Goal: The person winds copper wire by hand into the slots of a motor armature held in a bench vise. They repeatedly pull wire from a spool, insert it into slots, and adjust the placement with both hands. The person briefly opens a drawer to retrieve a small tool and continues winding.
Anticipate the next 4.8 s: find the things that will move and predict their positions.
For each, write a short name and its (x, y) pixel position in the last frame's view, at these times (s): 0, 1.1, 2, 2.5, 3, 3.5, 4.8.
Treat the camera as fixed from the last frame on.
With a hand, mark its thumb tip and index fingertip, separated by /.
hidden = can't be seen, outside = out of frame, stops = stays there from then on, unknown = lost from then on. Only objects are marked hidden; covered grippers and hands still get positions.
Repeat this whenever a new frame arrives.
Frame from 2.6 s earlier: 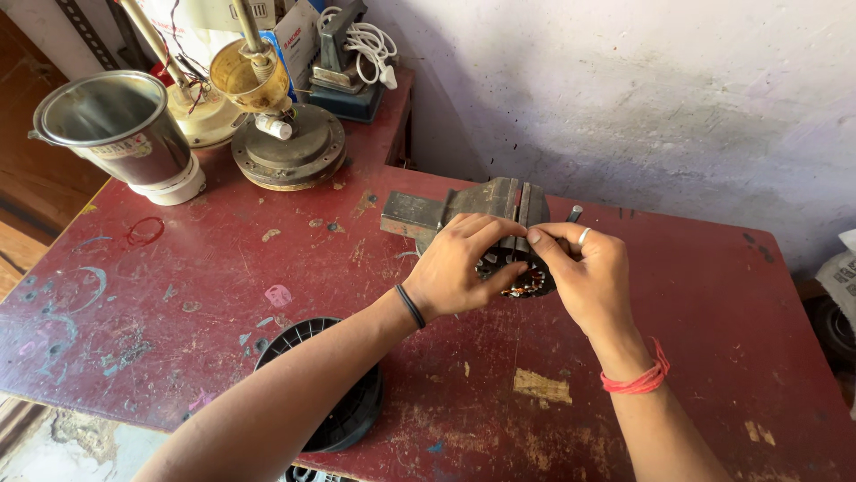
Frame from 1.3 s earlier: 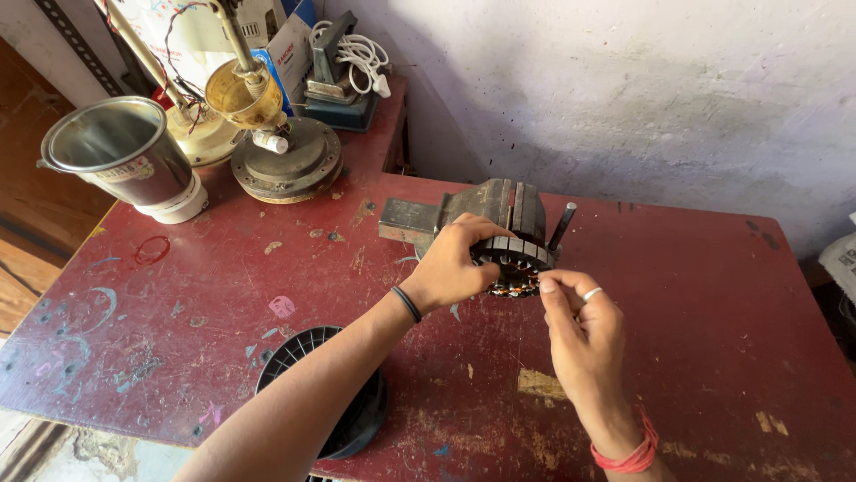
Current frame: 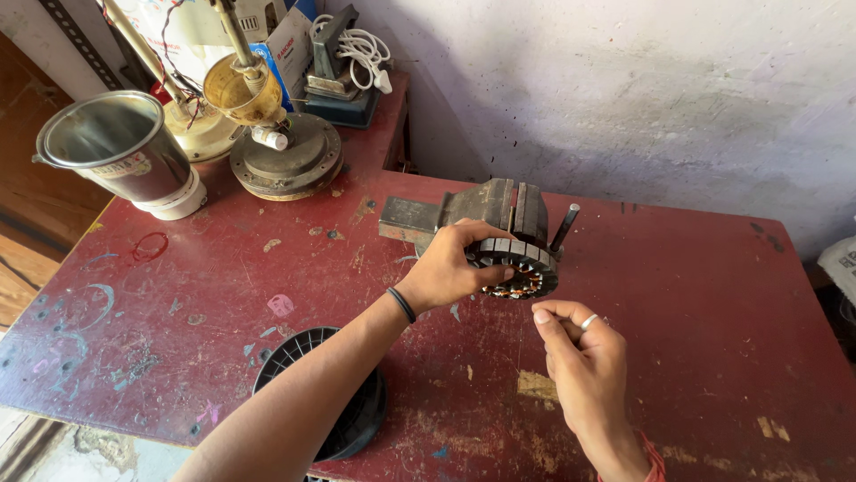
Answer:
thin copper wire: (532, 307) (474, 371) (533, 354) (557, 261) (550, 275) (549, 288) (534, 282)
left hand: (509, 278)/(511, 243) (516, 273)/(527, 235) (513, 283)/(509, 272) (511, 266)/(519, 231) (509, 267)/(515, 233) (503, 269)/(517, 240) (506, 276)/(506, 245)
right hand: (541, 316)/(533, 310) (479, 376)/(478, 384) (544, 365)/(537, 365) (571, 266)/(567, 268) (561, 285)/(555, 284) (554, 296)/(548, 294) (541, 291)/(527, 299)

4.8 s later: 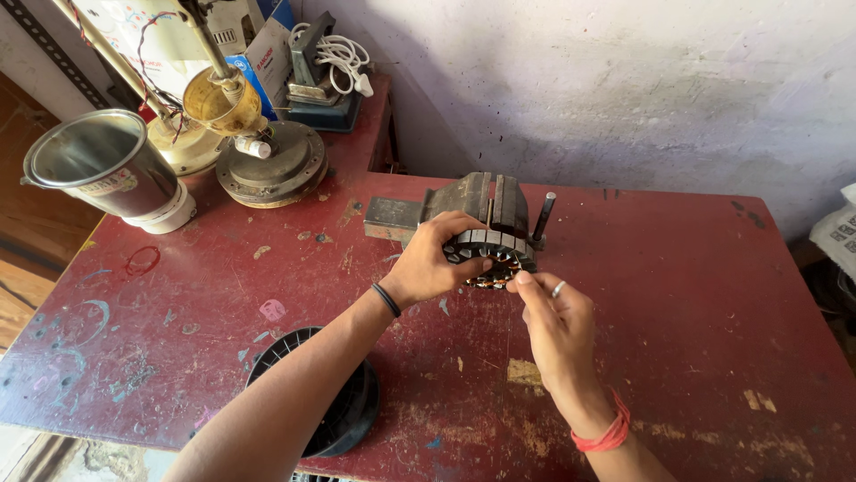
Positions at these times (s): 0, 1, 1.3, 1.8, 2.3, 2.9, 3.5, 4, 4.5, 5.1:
thin copper wire: (516, 272) (492, 318) (480, 339) (496, 327) (522, 257) (506, 224) (535, 271) (510, 298) (493, 321) (465, 356)
left hand: (488, 267)/(487, 237) (494, 265)/(496, 225) (492, 267)/(506, 230) (497, 288)/(501, 268) (490, 261)/(485, 238) (482, 255)/(493, 223) (472, 261)/(494, 228) (480, 265)/(493, 236) (492, 266)/(500, 220) (489, 264)/(496, 223)
right hand: (523, 280)/(510, 289) (501, 332)/(488, 320) (489, 350)/(477, 339) (509, 339)/(494, 330) (537, 270)/(530, 266) (517, 226)/(512, 224) (541, 284)/(524, 283) (521, 310)/(506, 298) (503, 331)/(486, 319) (475, 368)/(461, 355)

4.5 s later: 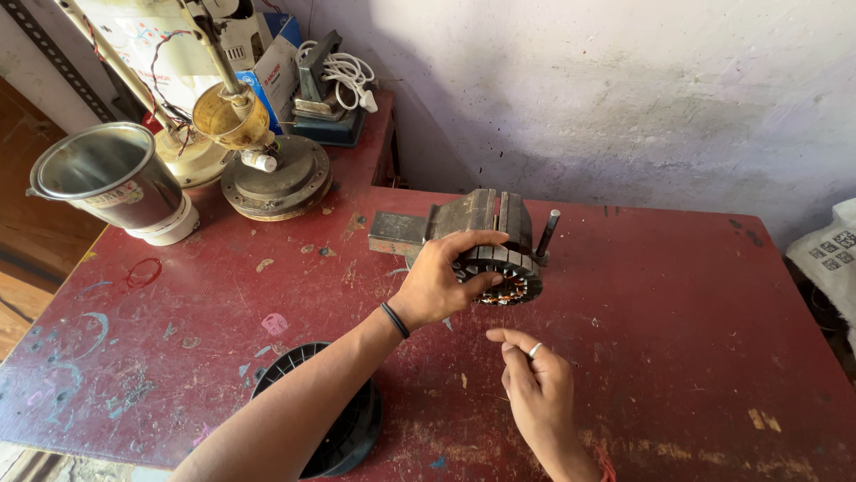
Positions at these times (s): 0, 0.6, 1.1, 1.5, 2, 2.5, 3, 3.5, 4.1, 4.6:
thin copper wire: (498, 337) (470, 372) (467, 373) (495, 299) (495, 292) (504, 306) (525, 302) (545, 291) (545, 275) (542, 262)
left hand: (498, 284)/(506, 238) (495, 281)/(502, 241) (494, 280)/(500, 240) (477, 280)/(505, 245) (470, 289)/(518, 269) (500, 299)/(504, 288) (506, 300)/(500, 287) (501, 287)/(495, 277) (494, 274)/(510, 252) (495, 276)/(507, 255)
right hand: (508, 348)/(491, 336) (480, 385)/(466, 372) (477, 382)/(469, 370) (506, 311)/(499, 303) (502, 301)/(505, 303) (508, 318)/(501, 317) (540, 320)/(529, 317) (558, 307)/(553, 298) (557, 288)/(552, 277) (556, 270)/(548, 264)

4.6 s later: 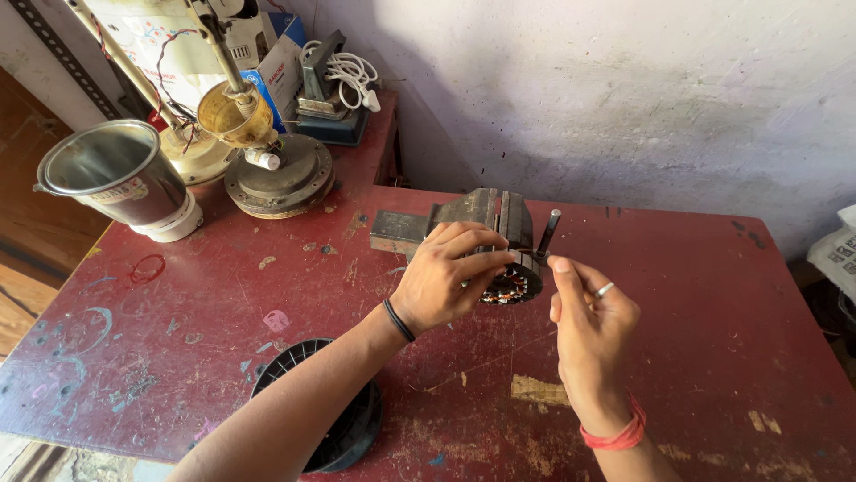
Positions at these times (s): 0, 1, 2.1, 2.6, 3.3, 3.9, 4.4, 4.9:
thin copper wire: (544, 260) (529, 272) (527, 282) (510, 309) (480, 372) (522, 339) stops
left hand: (497, 273)/(509, 253) (497, 262)/(497, 243) (489, 281)/(499, 260) (492, 280)/(502, 254) (504, 280)/(506, 235) (444, 252)/(465, 215) (428, 226)/(437, 214) (441, 226)/(445, 220)
right hand: (558, 268)/(550, 262) (542, 280)/(531, 278) (534, 293)/(523, 290) (518, 315)/(502, 319) (489, 381)/(489, 380) (503, 289)/(524, 239) (510, 275)/(524, 256) (559, 282)/(575, 251)

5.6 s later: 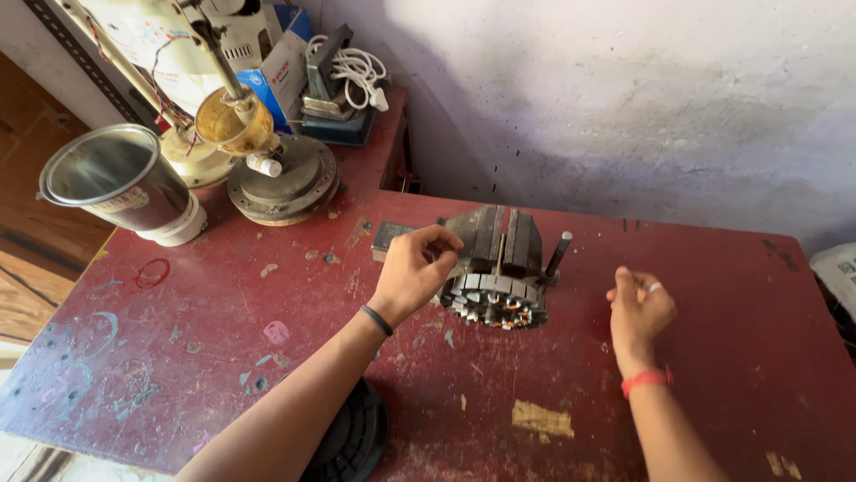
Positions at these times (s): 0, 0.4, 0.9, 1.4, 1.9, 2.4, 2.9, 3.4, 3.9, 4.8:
wooden drawer with metal handle: hidden hidden (418, 178) (416, 178) (413, 171) (430, 179) (430, 179) (430, 179) (430, 179) (444, 188)
left hand: (450, 253)/(456, 247) (430, 176)/(430, 172) (434, 181)/(420, 184) (434, 184)/(404, 184) (448, 196)/(441, 199) (455, 163)/(454, 168) (435, 206)/(431, 215) (436, 210)/(449, 222) (396, 149)/(397, 151) (394, 153)/(396, 155)
right hand: (621, 271)/(618, 279) (603, 204)/(611, 216) (596, 207)/(608, 220) (600, 212)/(612, 227) (596, 215)/(612, 229) (599, 222)/(612, 235) (599, 224)/(613, 239) (601, 223)/(615, 240) (506, 167)/(516, 168) (477, 216)/(477, 213)

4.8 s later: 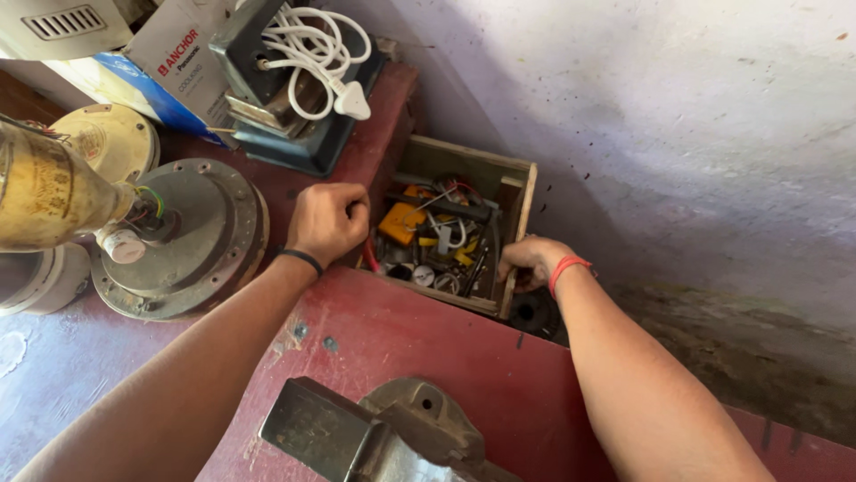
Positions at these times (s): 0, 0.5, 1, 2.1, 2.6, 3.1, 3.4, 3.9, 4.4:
round slotted motor armature: hidden hidden hidden outside (495, 481) (512, 467) (511, 464) (522, 478) (522, 466)
wooden drawer with metal handle: (452, 230) (421, 224) (365, 264) stops
left hand: (358, 202)/(363, 204) (355, 202)/(358, 204) (345, 202)/(349, 200) outside outside outside outside outside outside
right hand: (498, 273)/(500, 265) (442, 263)/(449, 270) (509, 229)/(491, 211) outside outside outside outside outside outside

